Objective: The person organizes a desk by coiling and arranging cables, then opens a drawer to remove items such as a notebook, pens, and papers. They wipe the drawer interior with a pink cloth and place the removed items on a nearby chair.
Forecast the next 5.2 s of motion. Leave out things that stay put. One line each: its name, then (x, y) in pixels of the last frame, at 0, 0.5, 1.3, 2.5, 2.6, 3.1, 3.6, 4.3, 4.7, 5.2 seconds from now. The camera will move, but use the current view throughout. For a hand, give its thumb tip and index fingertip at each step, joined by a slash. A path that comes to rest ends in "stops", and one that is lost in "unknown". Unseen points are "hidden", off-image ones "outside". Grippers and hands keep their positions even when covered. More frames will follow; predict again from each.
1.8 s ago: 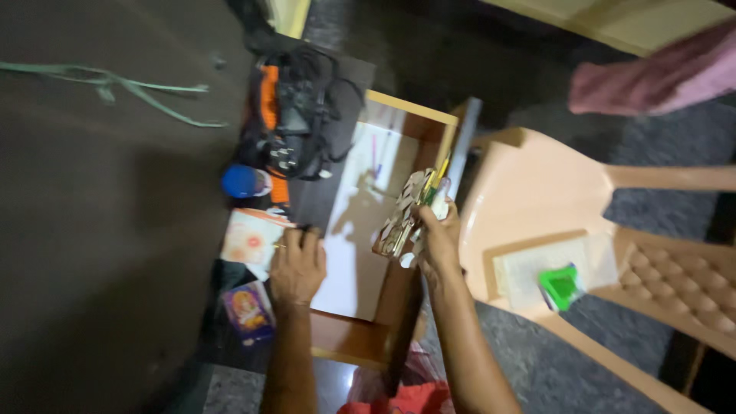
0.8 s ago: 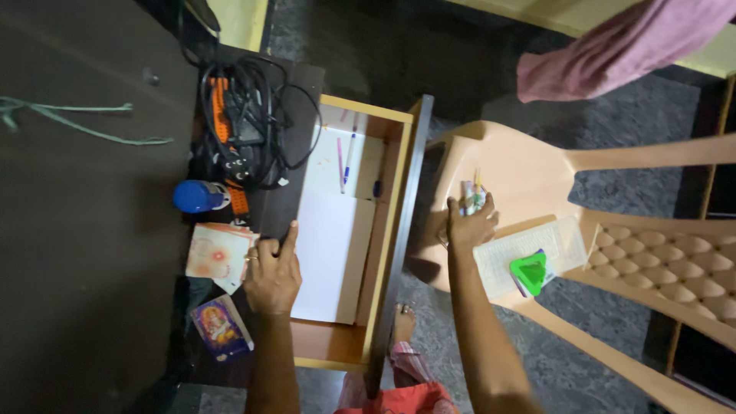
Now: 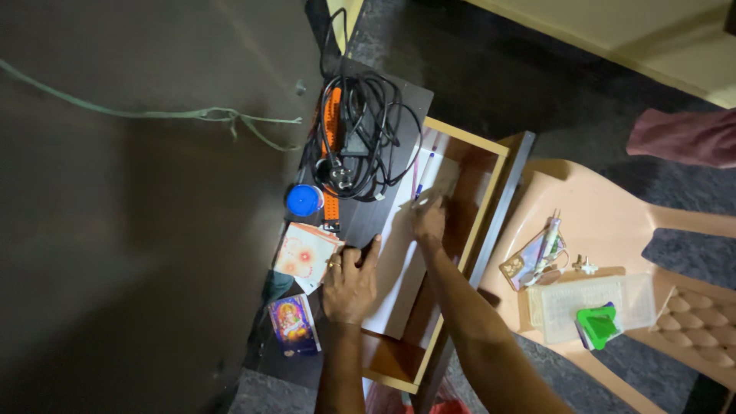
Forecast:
pink and blue pens: (420, 178) (418, 171) (427, 163) (552, 237) (544, 243) stops
stack of white paper: (397, 274) (397, 274) (397, 274) (397, 274) (397, 274) (397, 274) (394, 270) (394, 277) (396, 254) (399, 263)
left hand: (367, 266)/(378, 239) (366, 260)/(372, 234) (365, 256)/(373, 231) (362, 255)/(370, 233) (363, 254)/(371, 232) (366, 250)/(373, 228) stops
right hand: (414, 208)/(441, 198) (406, 180)/(431, 172) (424, 178)/(427, 173) (531, 246)/(551, 234) (488, 243)/(497, 234) (399, 230)/(425, 206) (385, 240)/(409, 223) (393, 239)/(407, 219) (372, 281)/(373, 280) (393, 276)/(402, 274)

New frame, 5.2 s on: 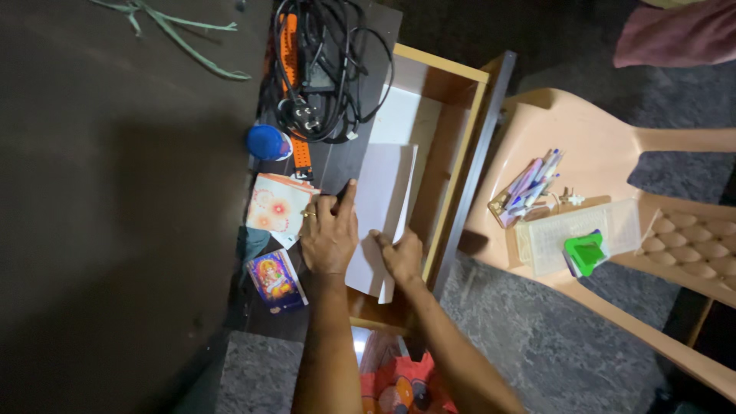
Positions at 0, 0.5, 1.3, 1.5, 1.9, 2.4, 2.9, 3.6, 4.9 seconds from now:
stack of white paper: (379, 219) (509, 193) (550, 196) (551, 191) (551, 191) (567, 158) stops
pink cloth: (676, 34) (676, 34) (676, 34) (676, 34) (676, 34) (676, 34) outside (457, 200) (465, 185)
left hand: (349, 209)/(352, 183) (347, 207)/(349, 182) (346, 220)/(352, 197) (346, 223)/(351, 200) (345, 227)/(351, 203) (343, 230)/(346, 204) (394, 207)/(403, 193) (454, 171)/(467, 150) (362, 181)/(348, 191)
right hand: (376, 234)/(386, 231) (506, 233)/(523, 222) (543, 222)/(577, 228) (547, 220)/(601, 237) (498, 203)/(526, 182) (587, 104)/(644, 65) outside (497, 226)/(514, 176) (406, 186)/(406, 175)

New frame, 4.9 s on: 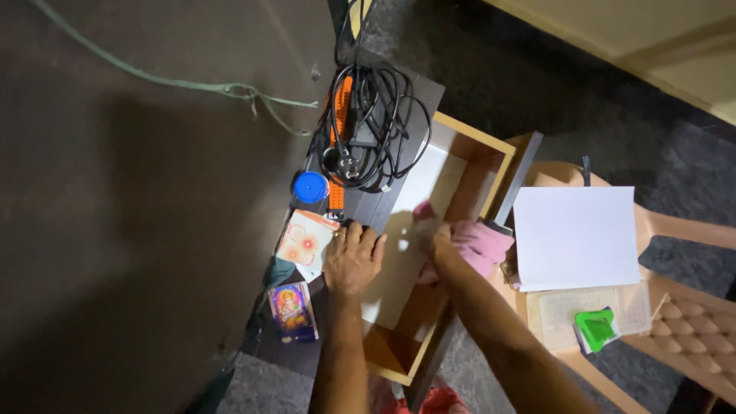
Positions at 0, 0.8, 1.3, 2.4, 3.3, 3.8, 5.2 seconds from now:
pink cloth: (471, 245) (455, 236) (463, 236) (417, 252) (409, 262) (401, 263) (390, 311)
right hand: (418, 238)/(419, 227) (366, 250)/(364, 232) (371, 214)/(375, 195) (368, 252)/(371, 238) (363, 290)/(369, 284) (396, 269)/(405, 242) (362, 317)/(362, 307)

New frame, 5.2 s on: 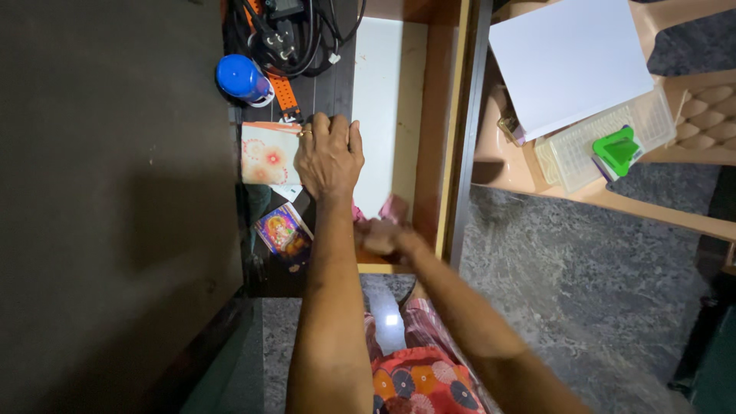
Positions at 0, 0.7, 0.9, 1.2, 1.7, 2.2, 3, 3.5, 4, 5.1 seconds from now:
pink cloth: (385, 219) (396, 192) (412, 56) (402, 114) (413, 116) (396, 131) (367, 89) (369, 159) (411, 10) hidden
left hand: (356, 121)/(342, 129) (343, 132)/(345, 99) (343, 133)/(346, 99) (341, 129)/(344, 98) (340, 129)/(342, 98) (338, 130)/(342, 98) (345, 131)/(346, 94) (347, 134)/(348, 94) (341, 130)/(342, 93) (339, 127)/(341, 89)
right hand: (356, 231)/(355, 222) (394, 200)/(393, 186) (421, 116)/(402, 91) (423, 151)/(401, 132) (423, 137)/(407, 110) (404, 166)/(395, 138) (340, 138)/(349, 110) (363, 164)/(368, 162) (409, 5)/outside (332, 75)/(338, 56)

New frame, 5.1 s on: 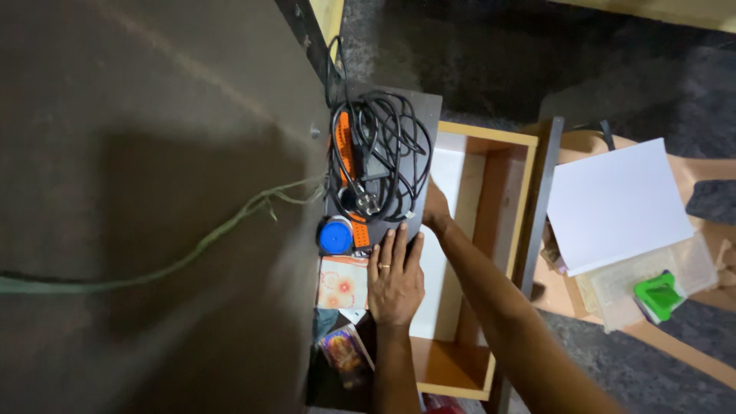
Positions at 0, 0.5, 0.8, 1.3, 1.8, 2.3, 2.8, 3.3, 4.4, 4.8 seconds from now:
pink cloth: hidden (419, 332) (443, 243) (434, 263) (435, 154) (439, 166) (443, 177) (446, 187) (527, 226) (540, 158)
right hand: (401, 192)/(405, 175) (404, 272)/(412, 248) (443, 210)/(455, 178) (405, 298)/(415, 268) (423, 167)/(407, 160) (379, 293)/(379, 279) (390, 256)/(394, 228) (448, 202)/(454, 172) (523, 245)/(537, 211) (526, 172)/(560, 137)

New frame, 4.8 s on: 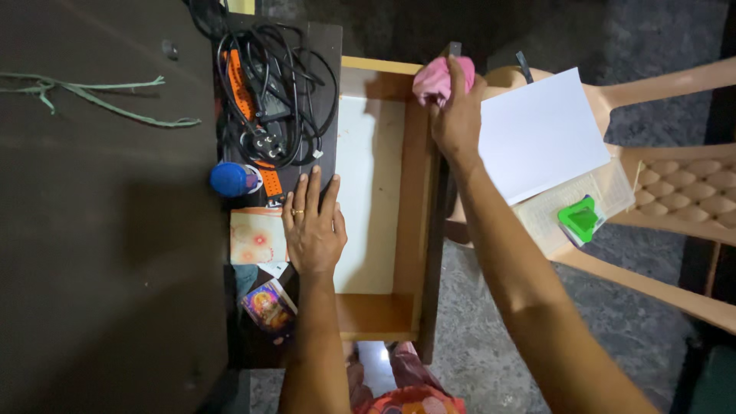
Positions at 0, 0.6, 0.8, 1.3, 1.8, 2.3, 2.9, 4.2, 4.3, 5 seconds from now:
pink cloth: (440, 80) (431, 229) (443, 278) (451, 333) (444, 186) (431, 112) (418, 64) (409, 207) (407, 218) (414, 324)
left hand: (335, 203)/(335, 174) (332, 214)/(328, 181) (345, 250)/(334, 212) (363, 302)/(339, 262) (366, 291)/(339, 252) (350, 197)/(328, 156) (339, 197)/(318, 154) (347, 204)/(330, 161) (349, 213)/(332, 169) (364, 287)/(345, 246)
right hand: (431, 98)/(453, 54) (428, 251)/(443, 214) (441, 299)/(453, 266) (444, 353)/(461, 322) (429, 201)/(448, 167) (427, 118)/(442, 91) (403, 76)/(403, 43) (410, 227)/(401, 203) (409, 236)/(401, 214) (410, 346)/(406, 321)

